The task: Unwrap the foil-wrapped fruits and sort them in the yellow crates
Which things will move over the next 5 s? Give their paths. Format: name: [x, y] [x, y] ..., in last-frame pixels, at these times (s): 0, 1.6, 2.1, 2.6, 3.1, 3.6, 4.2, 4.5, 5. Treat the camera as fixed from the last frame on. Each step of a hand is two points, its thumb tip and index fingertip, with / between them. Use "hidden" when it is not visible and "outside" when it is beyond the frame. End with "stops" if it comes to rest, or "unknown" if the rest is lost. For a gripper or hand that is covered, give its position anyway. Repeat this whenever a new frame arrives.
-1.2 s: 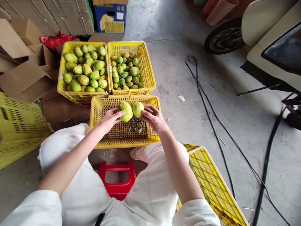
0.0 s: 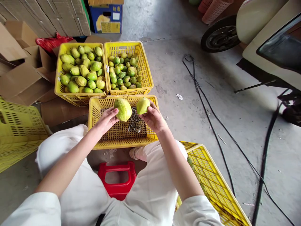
large green lemon: [123, 110] [103, 115] hidden hidden hidden hidden hidden hidden hidden
left hand: [120, 109]/[119, 108] [100, 111]/[99, 112] unknown

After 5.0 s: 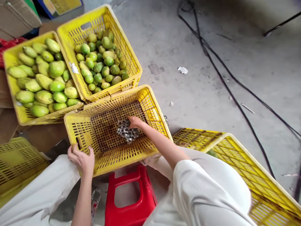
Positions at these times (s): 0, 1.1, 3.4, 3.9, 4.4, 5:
crumpled foil wrappers: [127, 130] [165, 116] [163, 117] stops
empty yellow plastic crate: [118, 131] [116, 129] [70, 162] [53, 175] [29, 194] [55, 133]
left hand: [91, 146]/[80, 142] [85, 149]/[72, 147] unknown
right hand: [130, 128]/[127, 119] [171, 117]/[176, 118] [114, 150]/[120, 145] unknown

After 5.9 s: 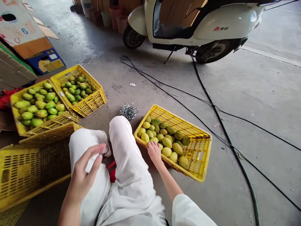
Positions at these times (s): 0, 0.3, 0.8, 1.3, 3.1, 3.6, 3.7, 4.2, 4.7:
yellow crate of lemons: [173, 142] [170, 139] [165, 137] [163, 132] [165, 123] [166, 127] [166, 127] [147, 121] [121, 120]
left hand: [99, 154]/[102, 145] [99, 119]/[99, 117] [102, 126]/[103, 124] [105, 121]/[107, 119] [152, 108]/[150, 108] [147, 107]/[147, 108] [145, 107]/[144, 108] [117, 121]/[117, 122] [101, 140]/[103, 142]
right hand: [148, 146]/[147, 146] [148, 145]/[147, 146] [142, 133]/[141, 133] [147, 129]/[149, 126] unknown

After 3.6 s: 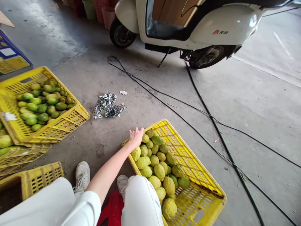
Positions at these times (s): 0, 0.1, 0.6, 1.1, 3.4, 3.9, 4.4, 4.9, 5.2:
yellow crate of lemons: [174, 173] [173, 171] [145, 153] [109, 150] [91, 175] [89, 171] [86, 162] [90, 161] [86, 164]
left hand: [143, 132]/[143, 132] [140, 133]/[139, 133] [100, 158]/[100, 158] [74, 192]/[78, 194] outside outside [37, 212]/[42, 207] [64, 216]/[74, 200] [64, 224]/[72, 204]

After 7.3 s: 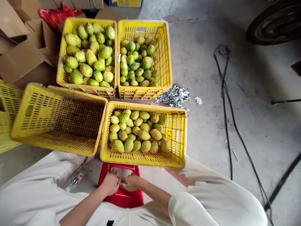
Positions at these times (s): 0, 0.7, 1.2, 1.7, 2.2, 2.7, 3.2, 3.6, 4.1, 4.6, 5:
red plastic stool: [121, 184] [130, 179] stops
bumpy yellow-green lemon: [119, 146] [119, 146] [119, 146] [119, 146] [131, 156] [129, 154] [126, 144] [125, 140] [126, 142] [129, 141] [129, 142]
round yellow-green lemon: [146, 146] [146, 146] [146, 146] [145, 145] [145, 144] [153, 142] [151, 141] [150, 137] stops
left hand: [119, 182]/[119, 183] [122, 173]/[122, 174] [120, 150]/[117, 142] [122, 147]/[116, 139] [128, 150]/[122, 142] [122, 148]/[123, 134] [118, 136]/[120, 127] [119, 132]/[121, 126] [118, 130]/[120, 127] [120, 133]/[123, 127] [122, 133]/[124, 127]
right hand: [120, 186]/[123, 186] [138, 171]/[139, 168] [153, 149]/[154, 145] [142, 149]/[147, 142] [145, 149]/[145, 136] [160, 145]/[147, 131] [155, 139]/[145, 127] [155, 131]/[144, 130] [158, 135]/[148, 129] [159, 139]/[146, 123] [157, 136]/[147, 125]

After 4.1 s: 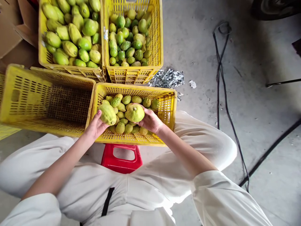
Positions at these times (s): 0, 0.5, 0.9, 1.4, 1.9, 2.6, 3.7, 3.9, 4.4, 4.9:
bumpy yellow-green lemon: [108, 114] [110, 113] [110, 115] [112, 114] [116, 116] [115, 116] [113, 111] [115, 112] [115, 112] [116, 114]
round yellow-green lemon: [135, 113] [133, 112] [133, 112] [134, 112] [133, 111] [131, 111] [130, 108] [131, 109] [130, 110] [129, 118]
left hand: [102, 107]/[107, 107] [105, 109]/[110, 106] [106, 110]/[111, 106] [108, 110]/[113, 108] [111, 114]/[112, 112] [113, 116]/[112, 110] [112, 111]/[110, 110] [113, 113]/[112, 111] [111, 112]/[110, 111] [111, 110]/[112, 110]
right hand: [141, 109]/[133, 106] [142, 113]/[131, 100] [140, 109]/[133, 102] [138, 105]/[130, 107] [137, 108]/[132, 107] [135, 113]/[130, 104] [134, 112]/[135, 106] [133, 112]/[134, 106] [134, 111]/[136, 107] [128, 118]/[127, 112]

